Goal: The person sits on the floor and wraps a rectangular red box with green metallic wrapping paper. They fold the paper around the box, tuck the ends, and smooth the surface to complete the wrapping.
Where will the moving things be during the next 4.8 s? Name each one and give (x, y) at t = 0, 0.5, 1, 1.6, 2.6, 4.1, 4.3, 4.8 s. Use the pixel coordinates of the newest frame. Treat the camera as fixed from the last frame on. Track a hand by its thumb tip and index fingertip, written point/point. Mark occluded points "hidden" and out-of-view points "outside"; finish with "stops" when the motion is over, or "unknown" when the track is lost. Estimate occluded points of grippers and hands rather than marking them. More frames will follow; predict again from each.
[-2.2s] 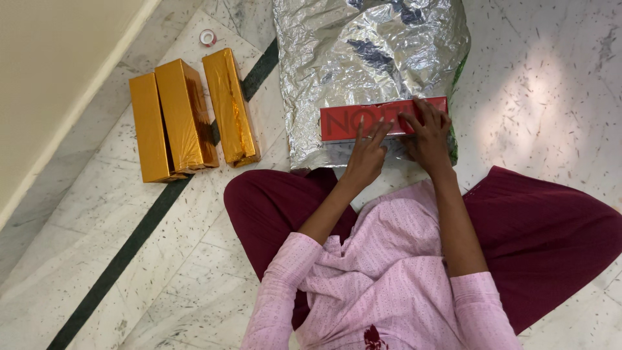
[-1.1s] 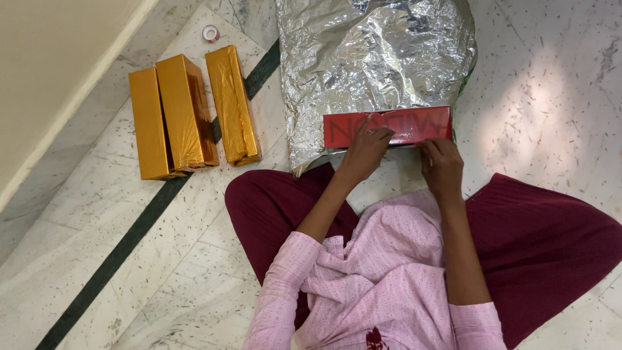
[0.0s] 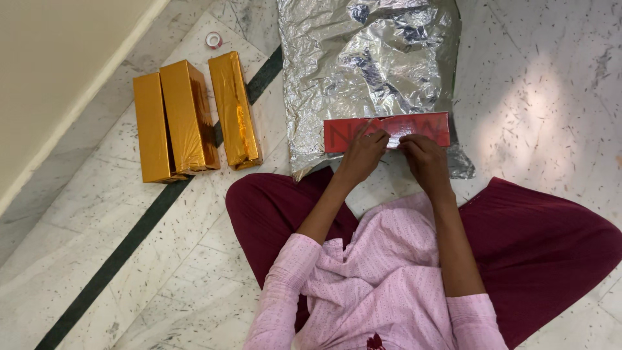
green and silver metallic wrapping paper: (371, 78) (374, 78) (375, 79) (377, 80) (380, 77) (384, 78) stops
left hand: (385, 151)/(388, 142) (369, 157)/(368, 142) (312, 146)/(311, 145) (281, 148)/(282, 151) (390, 145)/(388, 124) (390, 147)/(389, 127) stops
right hand: (403, 151)/(402, 144) (404, 148)/(403, 142) (405, 148)/(403, 144) (407, 146)/(406, 141) (418, 153)/(418, 144) (456, 151)/(448, 141) (459, 150)/(450, 140) (436, 154)/(441, 140)

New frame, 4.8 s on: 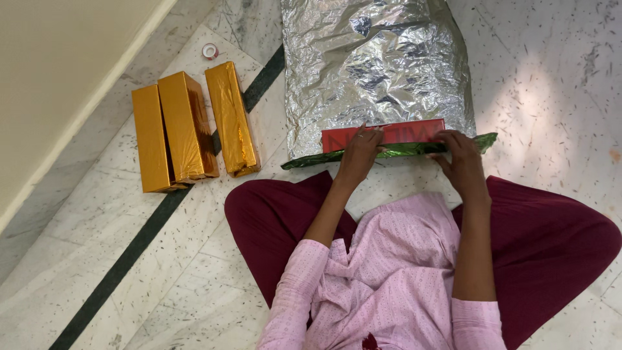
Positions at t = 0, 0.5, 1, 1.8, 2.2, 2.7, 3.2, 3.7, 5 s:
left hand: (386, 148)/(383, 131) (385, 148)/(382, 132) (385, 147)/(379, 132) (386, 146)/(378, 136) (386, 145)/(379, 137) (385, 143)/(380, 137) (386, 143)/(378, 137) (356, 137)/(348, 136) (396, 147)/(386, 133)
right hand: (431, 153)/(436, 138) (410, 146)/(411, 136) (411, 146)/(414, 139) (413, 145)/(417, 145) (414, 144)/(416, 142) (414, 140)/(410, 131) (413, 138)/(411, 134) (416, 138)/(415, 136) (411, 143)/(417, 139)

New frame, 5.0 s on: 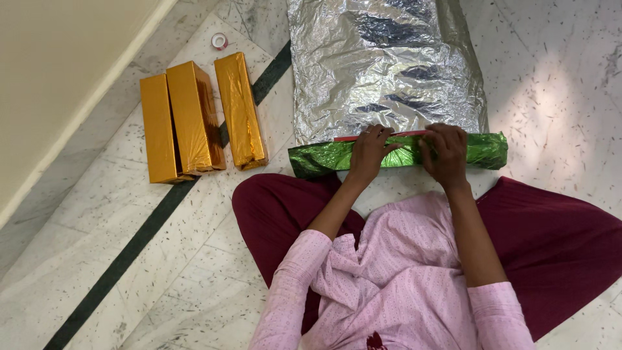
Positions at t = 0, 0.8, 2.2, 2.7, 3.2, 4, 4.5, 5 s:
red rectangular box: (397, 134) (409, 139) stops
green and silver metallic wrapping paper: (387, 82) (393, 90) (385, 97) (382, 97) (384, 96) stops
left hand: (401, 146)/(392, 132) (398, 146)/(393, 137) (395, 138)/(390, 135) (392, 139)/(389, 135) stops
right hand: (417, 143)/(423, 139) (405, 176)/(394, 153) (399, 173)/(384, 152) (396, 174)/(380, 153) stops

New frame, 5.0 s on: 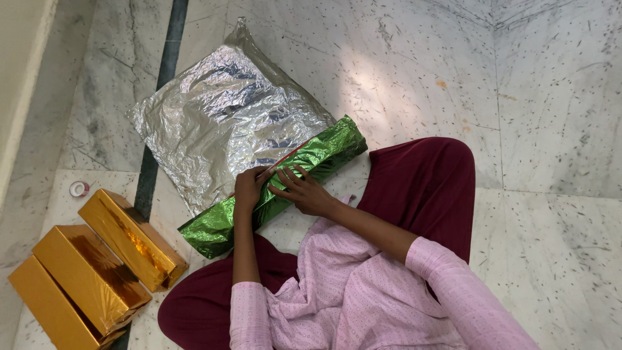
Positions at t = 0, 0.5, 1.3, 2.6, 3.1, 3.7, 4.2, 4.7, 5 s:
green and silver metallic wrapping paper: (243, 139) (243, 144) (244, 149) (264, 144) (288, 97) (234, 154) stops
left hand: (271, 170)/(268, 168) (271, 171)/(268, 170) (273, 174)/(271, 174) (251, 176)/(246, 175) (249, 177)/(267, 162) (246, 191)/(264, 172) (248, 191)/(261, 176) stops
right hand: (299, 194)/(269, 186) (299, 195)/(269, 186) (301, 202)/(271, 187) (309, 196)/(280, 168) (314, 156)/(312, 112) (278, 203)/(275, 154) (275, 213)/(268, 161) stops

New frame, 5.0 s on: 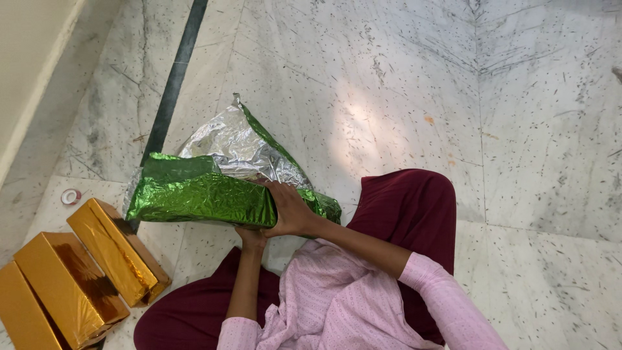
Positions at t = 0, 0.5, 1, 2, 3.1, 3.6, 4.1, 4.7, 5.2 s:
green and silver metallic wrapping paper: (228, 177) (228, 180) (227, 179) (221, 174) (257, 151) (233, 160) (237, 156) (243, 156) (244, 157)
left hand: (235, 210)/(248, 196) (233, 210)/(247, 196) (234, 210)/(246, 196) (233, 210)/(245, 194) (178, 226)/(182, 213) (266, 193)/(262, 182) (268, 195)/(262, 180) (273, 194)/(265, 184) (273, 194)/(265, 185)
right hand: (260, 237)/(260, 183) (259, 237)/(256, 183) (259, 238)/(257, 183) (261, 235)/(255, 182) (293, 181)/(284, 164) (283, 202)/(270, 190) (281, 212)/(270, 190) (280, 189)/(275, 180) (278, 187)/(277, 182)

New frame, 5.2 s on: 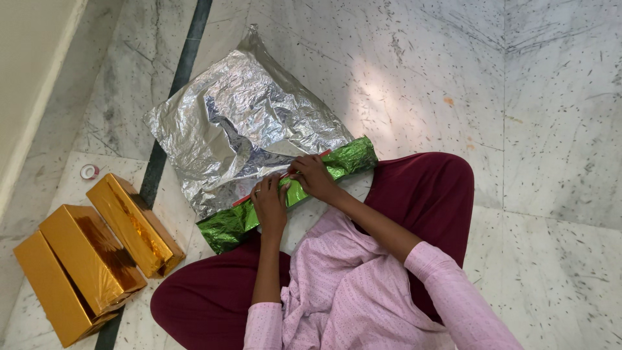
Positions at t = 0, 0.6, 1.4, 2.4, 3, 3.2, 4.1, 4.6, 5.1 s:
left hand: (286, 184)/(279, 175) (289, 182)/(281, 174) (288, 181)/(284, 173) (283, 176)/(282, 173) (284, 176)/(283, 175) (278, 178)/(276, 171) (312, 204)/(286, 177) (290, 211)/(283, 175) (294, 215)/(281, 179)
right hand: (291, 177)/(291, 173) (291, 177)/(290, 172) (303, 216)/(291, 191) (315, 202)/(287, 181) (305, 203)/(284, 189) (306, 203)/(284, 189) (305, 201)/(285, 185) stops

